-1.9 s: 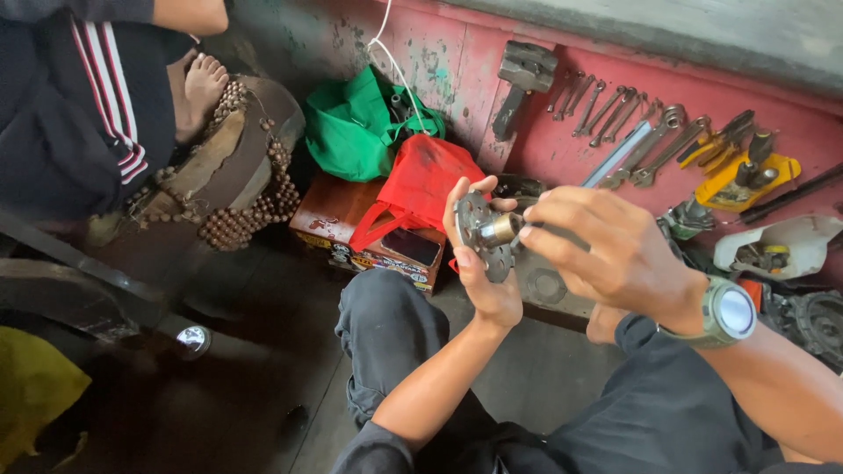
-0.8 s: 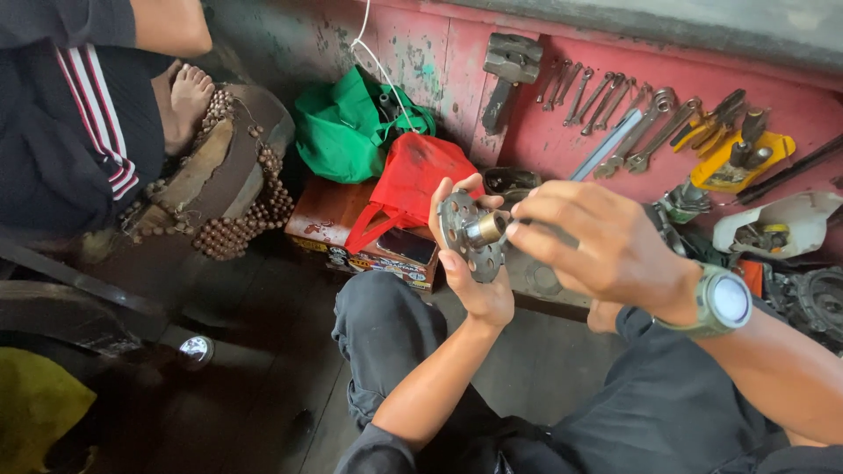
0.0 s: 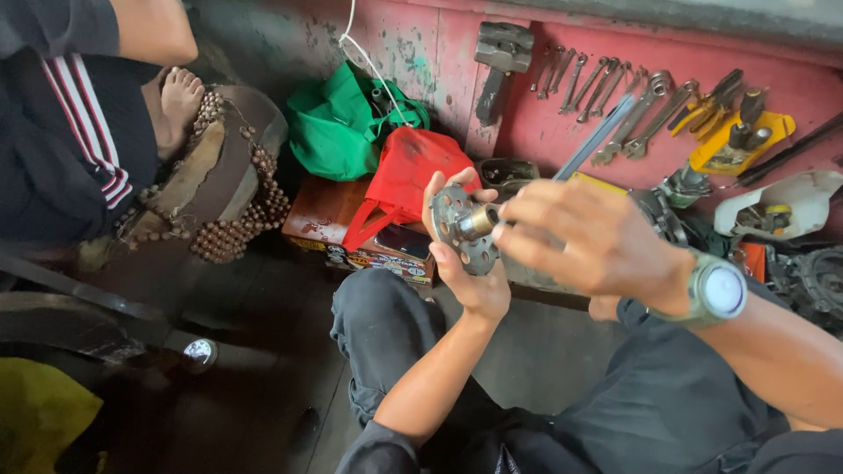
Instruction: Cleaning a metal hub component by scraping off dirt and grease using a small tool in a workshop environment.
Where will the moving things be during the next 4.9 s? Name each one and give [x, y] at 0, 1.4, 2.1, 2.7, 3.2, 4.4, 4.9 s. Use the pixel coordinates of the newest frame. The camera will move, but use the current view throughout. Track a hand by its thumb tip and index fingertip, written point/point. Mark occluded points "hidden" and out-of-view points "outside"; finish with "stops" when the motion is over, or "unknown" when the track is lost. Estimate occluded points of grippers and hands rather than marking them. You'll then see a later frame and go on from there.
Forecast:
perforated metal hub disc: [465, 228] [479, 224] [488, 224] [487, 225] [488, 227] [492, 227] [497, 224]
thin blue metal scraper blade: [569, 167] [573, 163] [576, 160] [571, 163] [571, 164] [587, 148] [592, 141]
left hand: [436, 245]/[439, 175] [453, 240]/[466, 161] [466, 244]/[482, 162] [466, 249]/[483, 163] [464, 253]/[484, 166] [469, 247]/[499, 166] [475, 236]/[502, 161]
right hand: [521, 242]/[498, 230] [543, 223]/[512, 214] [555, 240]/[524, 220] [555, 227]/[525, 219] [549, 219]/[527, 214] [548, 241]/[525, 219] [565, 214]/[534, 201]

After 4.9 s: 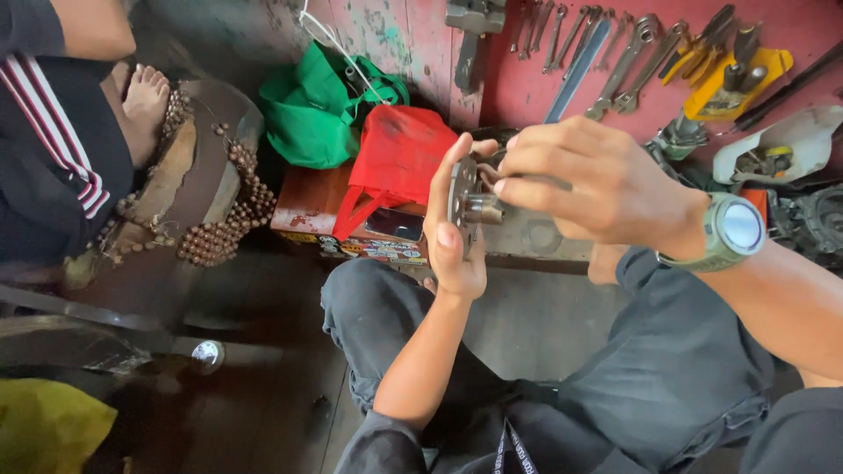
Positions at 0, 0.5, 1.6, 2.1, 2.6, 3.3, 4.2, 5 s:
thin blue metal scraper blade: [558, 108] [546, 130] [556, 115] [555, 118] [553, 132] [562, 116] [565, 120] [570, 112]
left hand: [444, 224]/[469, 140] [441, 225]/[466, 142] [444, 231]/[471, 146] [434, 226]/[467, 144] [436, 227]/[465, 142] [441, 223]/[471, 142] [448, 231]/[486, 144] [449, 217]/[479, 138]
right hand: [539, 189]/[503, 180] [520, 235]/[497, 217] [532, 207]/[502, 198] [532, 208]/[499, 195] [523, 240]/[495, 223] [536, 200]/[503, 189] [533, 230]/[503, 203] [542, 207]/[510, 194]

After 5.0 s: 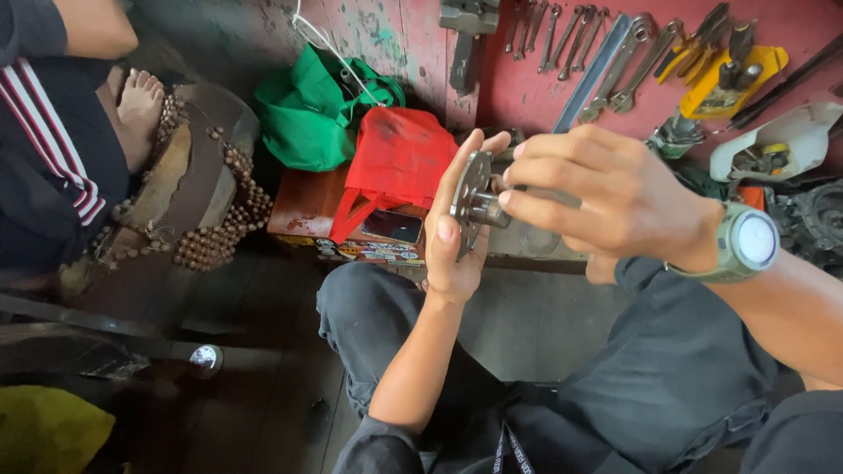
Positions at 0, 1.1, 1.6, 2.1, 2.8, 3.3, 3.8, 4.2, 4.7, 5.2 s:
thin blue metal scraper blade: [570, 111] [571, 111] [558, 127] [562, 125] [567, 115] [559, 132] [571, 118] [563, 129] [569, 116] [568, 113]
right hand: [542, 207]/[509, 194] [533, 209]/[505, 192] [524, 241]/[496, 225] [524, 237]/[499, 221] [529, 214]/[498, 196] [530, 232]/[503, 223] [540, 206]/[505, 190] [531, 214]/[491, 200] [535, 208]/[498, 190] [539, 197]/[498, 183]

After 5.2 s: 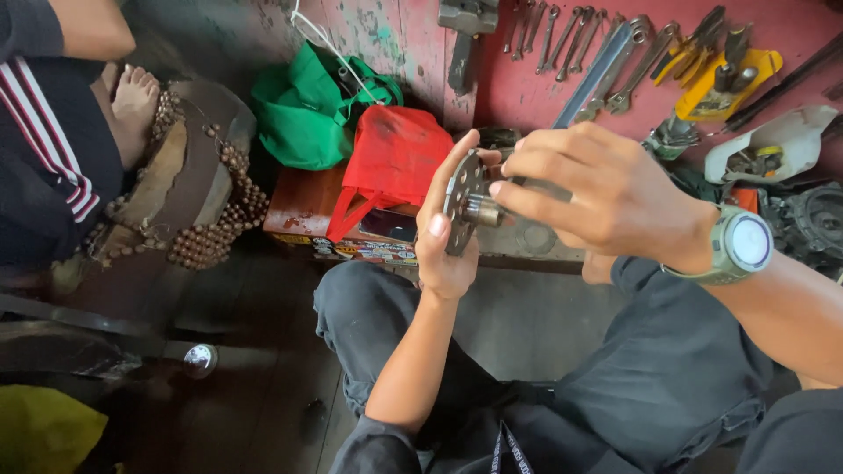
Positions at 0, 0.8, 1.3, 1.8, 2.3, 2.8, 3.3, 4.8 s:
left hand: [441, 219]/[472, 136] [440, 206]/[470, 134] [437, 201]/[468, 134] [429, 200]/[467, 134] [426, 199]/[468, 135] [430, 198]/[474, 138] stops
right hand: [537, 198]/[497, 183] [537, 203]/[496, 192] [531, 215]/[493, 201] [529, 219]/[492, 201] [535, 192]/[499, 180] [530, 191]/[496, 181] [526, 221]/[489, 206] [537, 196]/[499, 185]

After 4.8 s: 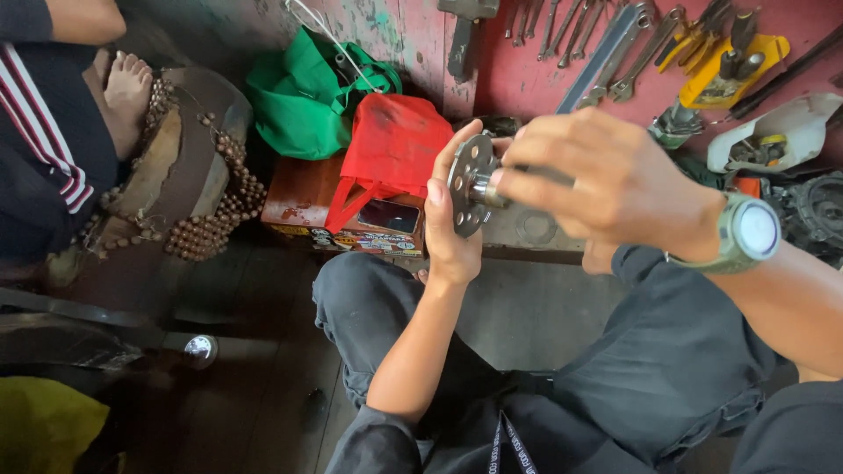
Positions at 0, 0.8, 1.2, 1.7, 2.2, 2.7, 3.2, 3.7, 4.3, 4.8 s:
thin blue metal scraper blade: [570, 100] [563, 101] [571, 89] [563, 97] [586, 88] [539, 161] [527, 169] [524, 169] [524, 170] [513, 178]
left hand: [433, 184]/[476, 127] [432, 176]/[477, 123] [425, 180]/[474, 124] [424, 176]/[479, 125] [407, 168]/[481, 120] [401, 170]/[471, 119] [403, 173]/[469, 116] [406, 172]/[473, 118] [410, 182]/[468, 121] [421, 198]/[474, 132]
right hand: [540, 183]/[501, 172] [528, 219]/[491, 191] [540, 185]/[501, 164] [530, 189]/[488, 179] [542, 150]/[521, 143] [535, 169]/[517, 146] [524, 195]/[512, 166] [527, 193]/[510, 166] [526, 190]/[509, 163] [530, 185]/[508, 168]

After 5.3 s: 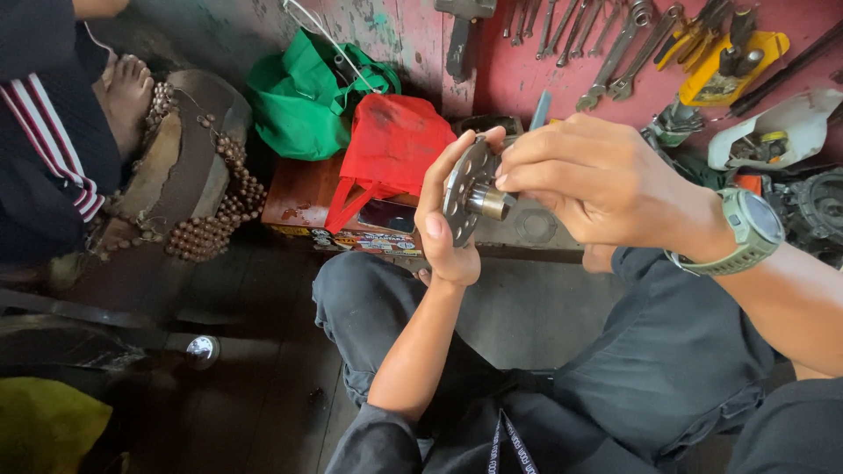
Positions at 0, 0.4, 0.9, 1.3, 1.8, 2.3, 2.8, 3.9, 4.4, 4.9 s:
perforated metal hub disc: [472, 194] [473, 198] [471, 195] [474, 197] [473, 196] [472, 192] [454, 192] [461, 194] stops
thin blue metal scraper blade: [532, 136] [530, 127] [535, 125] [540, 123] [541, 126] [540, 133] [568, 111] [564, 101] [552, 122] [545, 125]
left hand: [435, 211]/[470, 137] [443, 224]/[470, 143] [447, 224]/[469, 143] [454, 226]/[477, 147] [453, 223]/[478, 146] [453, 223]/[478, 148] [418, 210]/[456, 141] [433, 216]/[461, 144] [439, 222]/[463, 144] [439, 222]/[463, 145]
right hand: [527, 185]/[509, 178] [537, 178]/[505, 171] [545, 191]/[507, 185] [546, 187]/[504, 176] [548, 194]/[501, 190] [546, 212]/[498, 200] [547, 168]/[515, 158] [536, 164]/[510, 151] [533, 194]/[507, 180] [533, 192]/[502, 179]

